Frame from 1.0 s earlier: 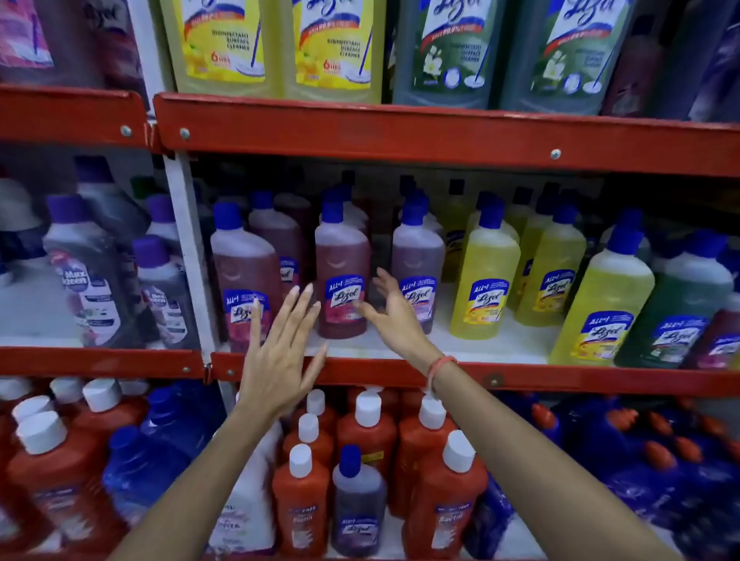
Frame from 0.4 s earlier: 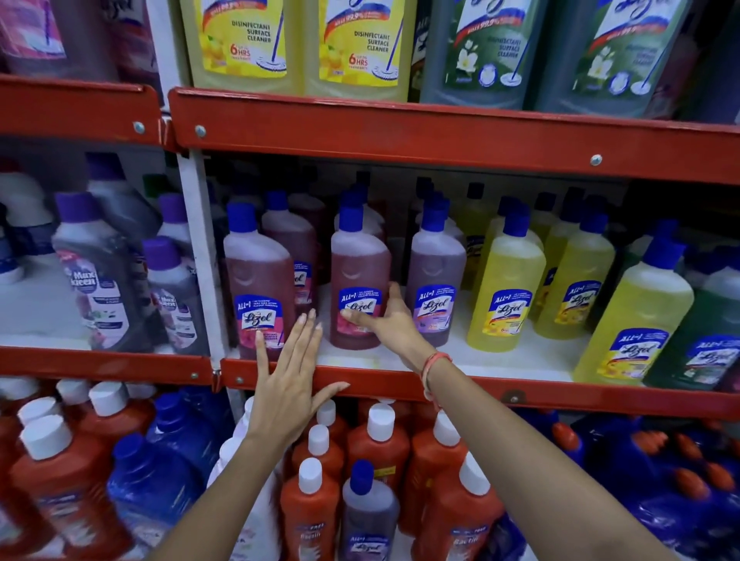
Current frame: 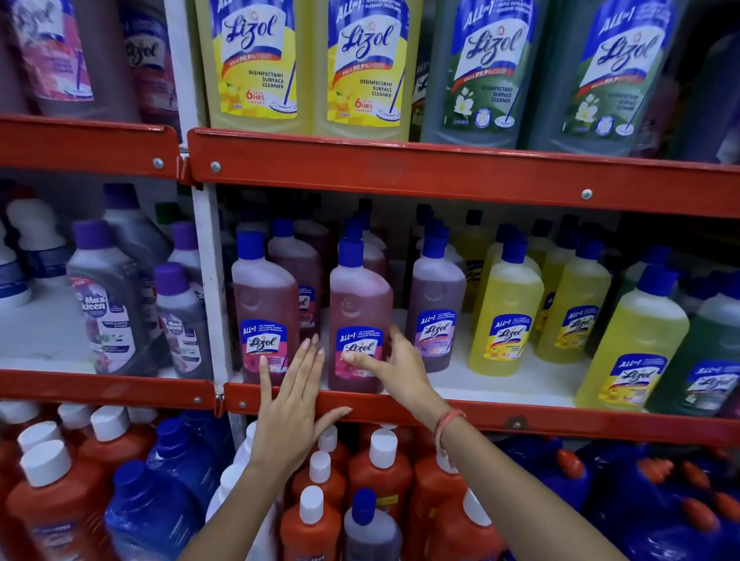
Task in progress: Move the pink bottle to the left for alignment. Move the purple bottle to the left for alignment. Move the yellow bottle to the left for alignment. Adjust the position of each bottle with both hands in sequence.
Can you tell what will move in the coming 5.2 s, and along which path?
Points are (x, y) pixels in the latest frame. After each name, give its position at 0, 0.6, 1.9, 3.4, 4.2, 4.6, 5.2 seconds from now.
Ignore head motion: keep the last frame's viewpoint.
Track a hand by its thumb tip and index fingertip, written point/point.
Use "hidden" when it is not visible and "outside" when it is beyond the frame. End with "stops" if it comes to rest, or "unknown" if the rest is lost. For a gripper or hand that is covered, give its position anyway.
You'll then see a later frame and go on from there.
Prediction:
purple Lizol bottle: (437, 308) (437, 308) (444, 330) stops
yellow Lizol bottle: (506, 311) (506, 311) (506, 311) (523, 335) stops
left hand: (345, 403)/(315, 350) (346, 404)/(315, 353) (346, 403)/(313, 354) (346, 404)/(311, 356) (327, 365)/(327, 344) (324, 357)/(338, 349) (322, 355)/(336, 347)
right hand: (345, 356)/(369, 333) (391, 343)/(407, 324) (432, 366)/(451, 345) (520, 359)/(534, 344) (420, 351)/(404, 340) (380, 350)/(375, 347) (385, 357)/(377, 347)

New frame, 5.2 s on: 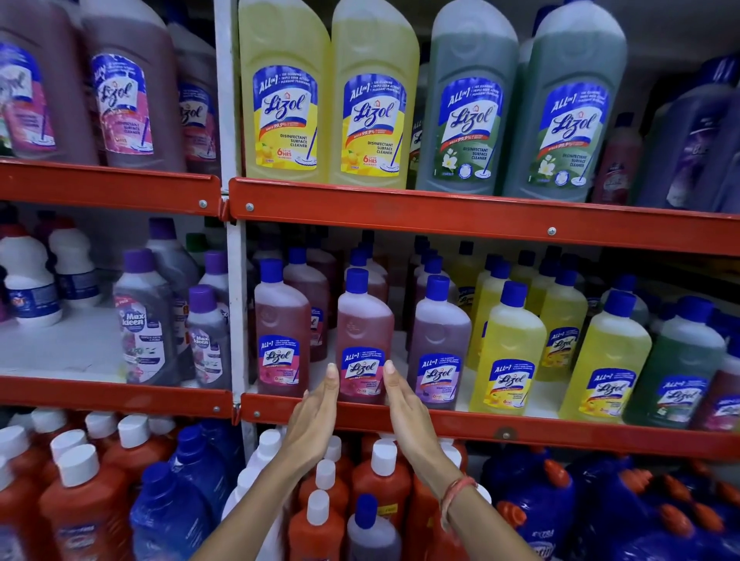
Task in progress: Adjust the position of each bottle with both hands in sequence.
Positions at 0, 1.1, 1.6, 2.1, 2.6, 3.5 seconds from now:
yellow Lizol bottle: (509, 353) (509, 353) (509, 353) (509, 353) (510, 352) (526, 354)
left hand: (332, 364)/(343, 361) (433, 366)/(416, 360) (435, 369)/(437, 367) (434, 369)/(446, 369) (513, 386)/(509, 380) (493, 364)/(505, 369)
right hand: (386, 366)/(379, 360) (466, 377)/(468, 365) (477, 373)/(470, 366) (493, 374)/(466, 384) (549, 380)/(534, 374) (573, 375)/(543, 385)

